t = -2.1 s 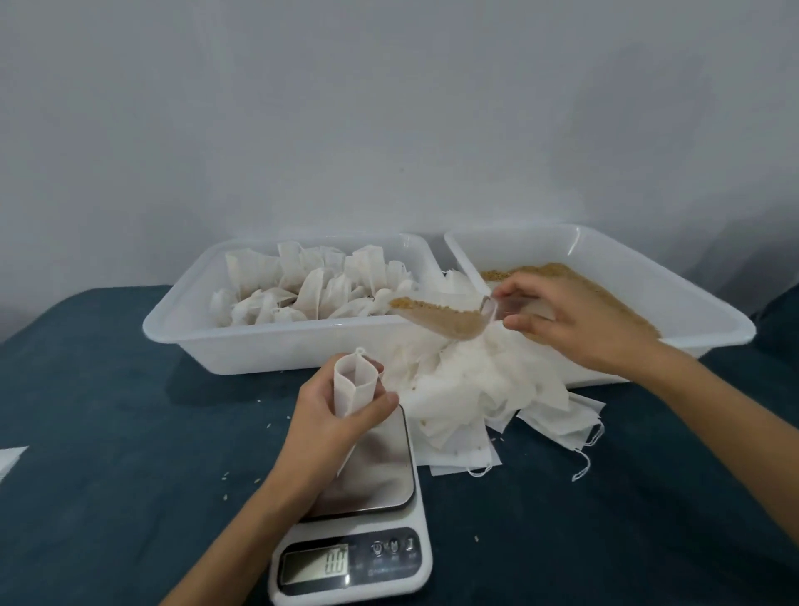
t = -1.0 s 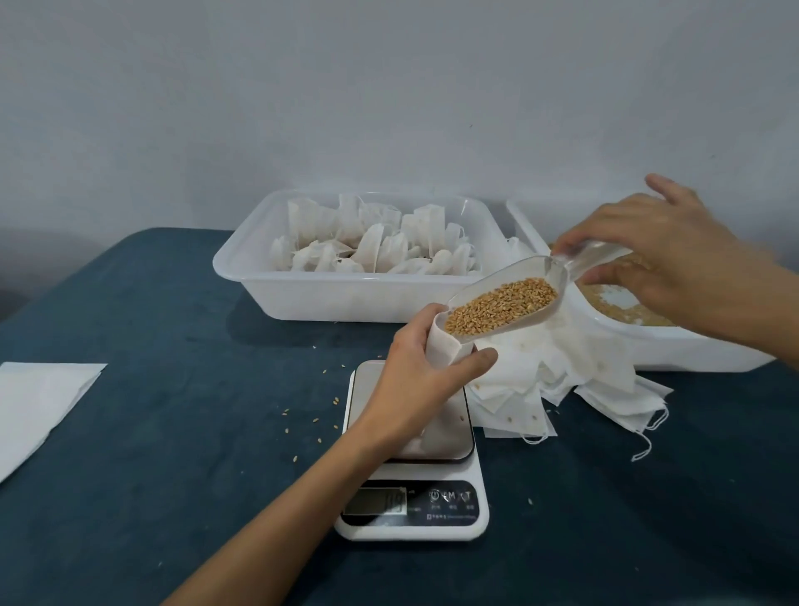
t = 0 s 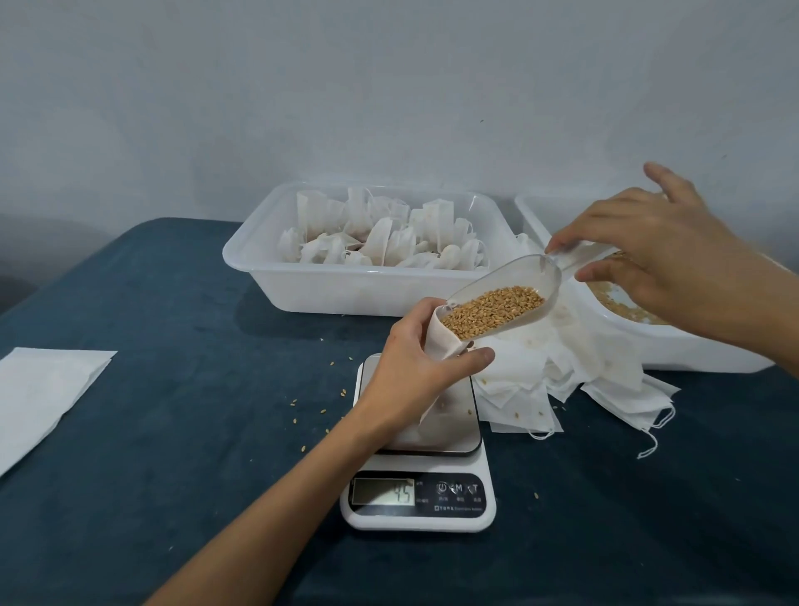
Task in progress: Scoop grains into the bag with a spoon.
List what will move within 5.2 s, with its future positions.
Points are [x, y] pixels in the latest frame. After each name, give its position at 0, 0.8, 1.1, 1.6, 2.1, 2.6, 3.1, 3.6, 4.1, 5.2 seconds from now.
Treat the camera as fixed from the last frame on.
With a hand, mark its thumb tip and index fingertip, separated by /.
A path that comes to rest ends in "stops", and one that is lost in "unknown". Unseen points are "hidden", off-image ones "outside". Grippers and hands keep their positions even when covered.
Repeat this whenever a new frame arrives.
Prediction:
left hand: [487, 353]/[467, 323] [483, 348]/[460, 316] [482, 350]/[460, 319] [479, 350]/[459, 320] [481, 349]/[459, 314] [483, 351]/[461, 310] [481, 353]/[459, 312] [480, 353]/[459, 309] stops

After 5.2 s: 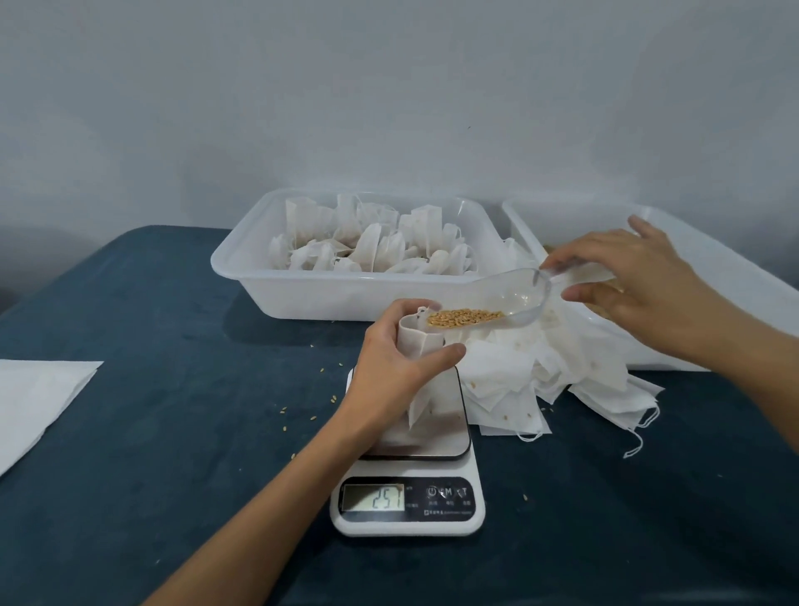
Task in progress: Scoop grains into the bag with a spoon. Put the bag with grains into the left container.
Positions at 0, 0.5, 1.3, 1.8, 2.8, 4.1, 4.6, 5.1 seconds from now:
clear plastic scoop: [506, 300] [591, 250] [604, 297] stops
white drawstring bag: [419, 362] [422, 363] [418, 370] [344, 248] hidden hidden hidden hidden
white drawstring bag: hidden hidden hidden [499, 357] [499, 357] [459, 323] [467, 324] [472, 318]
left hand: [462, 353]/[443, 310] [462, 353]/[447, 314] [424, 324]/[451, 324] [342, 194]/[368, 218] [331, 189]/[315, 171] [461, 328]/[447, 343] [461, 323]/[460, 342] [444, 305]/[432, 293]
right hand: [566, 291]/[546, 267] [620, 270]/[624, 253] [634, 312]/[648, 306] [516, 284]/[505, 297] [574, 258]/[546, 275] [465, 327]/[471, 328] [488, 318]/[499, 312] [493, 328]/[481, 308]

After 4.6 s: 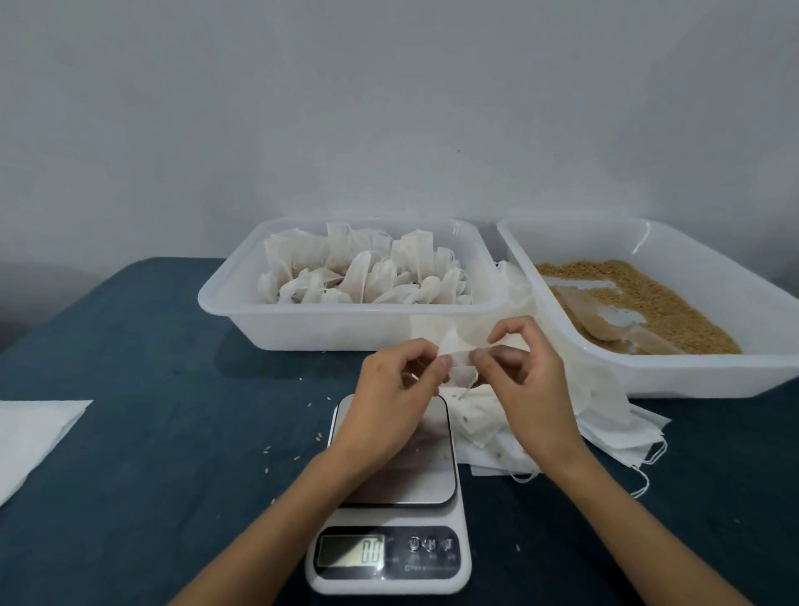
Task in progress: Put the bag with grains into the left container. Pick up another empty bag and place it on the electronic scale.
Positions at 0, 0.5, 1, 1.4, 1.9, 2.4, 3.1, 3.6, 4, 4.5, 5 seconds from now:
clear plastic scoop: [603, 319] [603, 319] [603, 319] [603, 319] [603, 319] [603, 319] [603, 319] [603, 319] [603, 319] [602, 321] [637, 319]
white drawstring bag: [454, 356] [459, 349] [459, 344] [458, 338] [434, 348] [436, 352] [445, 357] [458, 370] [446, 384] [410, 357] [409, 358]
left hand: [445, 356]/[445, 376] [428, 338]/[418, 324] [426, 347]/[427, 355] [421, 343]/[424, 362] [402, 327]/[409, 346] [401, 334]/[417, 346] [405, 336]/[416, 328] [462, 411]/[459, 335] [461, 404]/[455, 348] [447, 360]/[434, 328] [445, 364]/[435, 336]
right hand: [474, 351]/[485, 345] [481, 360]/[465, 341] [484, 336]/[476, 343] [489, 336]/[488, 345] [473, 348]/[464, 356] [458, 366]/[446, 358] [472, 354]/[485, 393] [478, 341]/[472, 377] [502, 344]/[440, 361] [623, 320]/[643, 295] [673, 346]/[683, 328]

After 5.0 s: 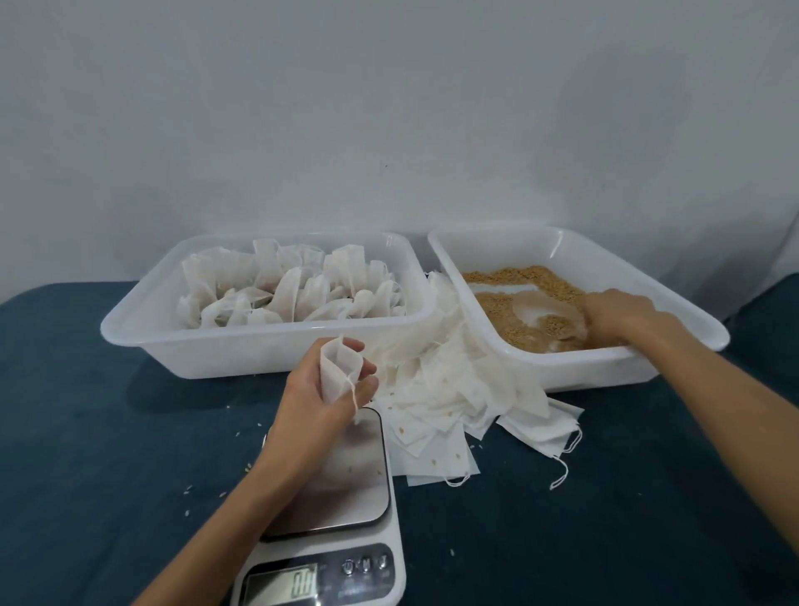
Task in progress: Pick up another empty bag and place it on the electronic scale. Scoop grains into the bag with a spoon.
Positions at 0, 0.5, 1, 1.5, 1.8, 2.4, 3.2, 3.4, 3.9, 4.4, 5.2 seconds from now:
clear plastic scoop: [554, 319] [549, 336] [542, 327] [516, 298] [446, 311] [424, 338] [412, 344] [412, 347] [410, 345] [407, 340] [401, 338]
white drawstring bag: [340, 375] [336, 374] [338, 374] [349, 379] [350, 379] [352, 386] [351, 390] [356, 393] [354, 395] [354, 396] [346, 396]
left hand: [374, 378]/[363, 351] [368, 377]/[360, 350] [372, 378]/[367, 350] [383, 383]/[377, 357] [381, 386]/[373, 357] [388, 389]/[380, 362] [393, 396]/[381, 358] [398, 405]/[384, 365] [401, 402]/[385, 360] [402, 400]/[385, 360] [397, 395]/[377, 354]
right hand: [585, 341]/[591, 325] [590, 336]/[589, 344] [587, 334]/[572, 323] [560, 308]/[545, 295] [502, 312]/[477, 296] [479, 315]/[442, 301] [465, 313]/[425, 299] [468, 311]/[426, 301] [467, 302]/[421, 292] [473, 287]/[414, 285] [465, 286]/[408, 281]

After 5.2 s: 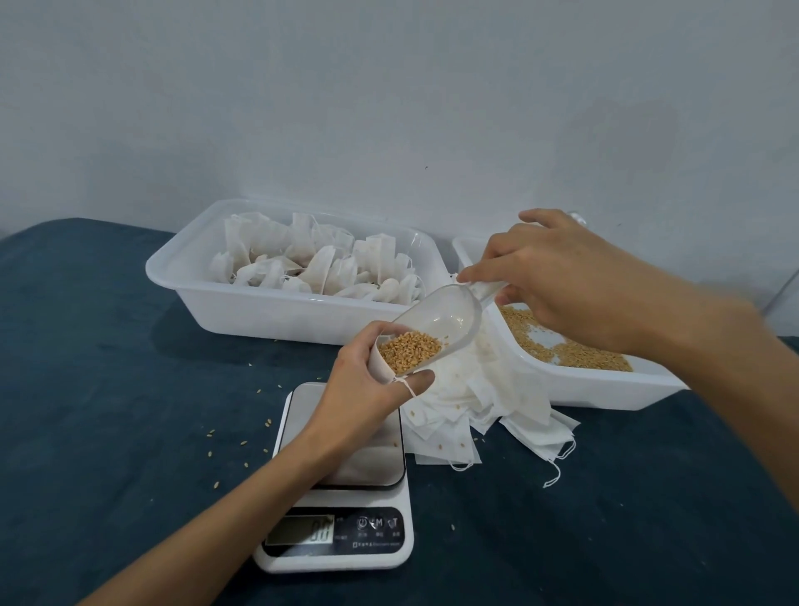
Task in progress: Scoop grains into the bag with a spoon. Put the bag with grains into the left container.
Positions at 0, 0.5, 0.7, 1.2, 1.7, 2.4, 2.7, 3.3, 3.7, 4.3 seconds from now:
clear plastic scoop: [439, 325] [439, 325] [438, 324] [438, 323] [436, 320] [436, 318] [436, 317] [463, 293] [482, 248] [539, 249]
white drawstring bag: [382, 369] [380, 369] [379, 368] [378, 369] [379, 367] [376, 373] [374, 374] [373, 384] [334, 310] [277, 253]
left hand: [430, 375]/[416, 336] [425, 376]/[413, 339] [428, 374]/[412, 335] [425, 372]/[412, 334] [424, 370]/[410, 336] [421, 371]/[408, 332] [420, 370]/[405, 330] [404, 374]/[402, 346] [342, 265]/[372, 286] [295, 241]/[284, 241]
right hand: [508, 288]/[457, 274] [509, 287]/[455, 272] [504, 285]/[455, 269] [507, 286]/[452, 273] [505, 282]/[450, 269] [511, 283]/[453, 270] [509, 284]/[457, 271] [527, 297]/[501, 277] [504, 303]/[489, 298] [544, 291]/[522, 288]

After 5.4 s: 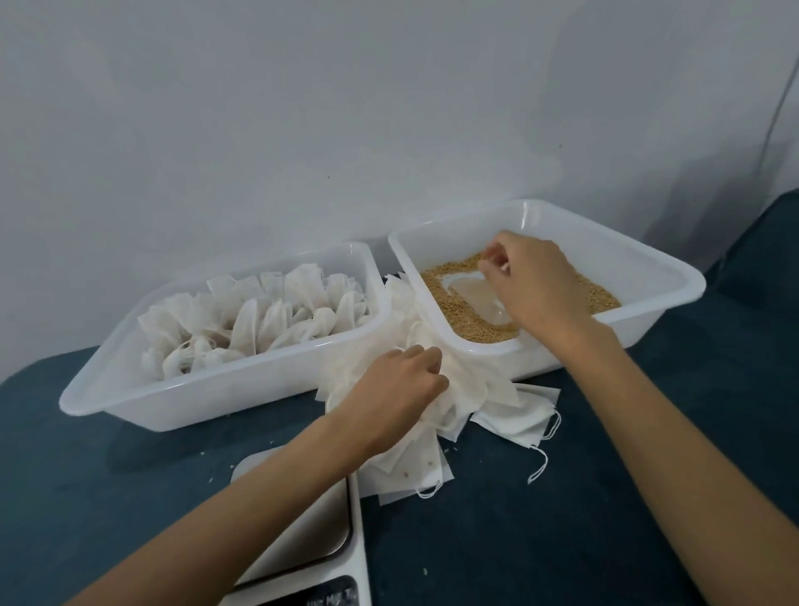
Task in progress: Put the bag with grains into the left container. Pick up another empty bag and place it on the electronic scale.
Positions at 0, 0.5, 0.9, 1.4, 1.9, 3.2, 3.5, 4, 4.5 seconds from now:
white drawstring bag: hidden [352, 377] [345, 355] [318, 390] [333, 375] [334, 367] [328, 360] [318, 375] [306, 367]
left hand: [424, 387]/[434, 389] [318, 364]/[334, 370] [335, 393]/[339, 396] [325, 384]/[335, 408] [334, 384]/[339, 411] [306, 377]/[303, 393] [289, 365]/[294, 382] [278, 365]/[295, 364] [264, 365]/[282, 356]
right hand: [486, 257]/[490, 254] [313, 411]/[321, 333] [357, 349]/[345, 365] [304, 412]/[314, 390] [336, 377]/[346, 368] [359, 349]/[363, 357] [359, 344]/[359, 357] [333, 370]/[327, 379] [330, 372]/[324, 377]

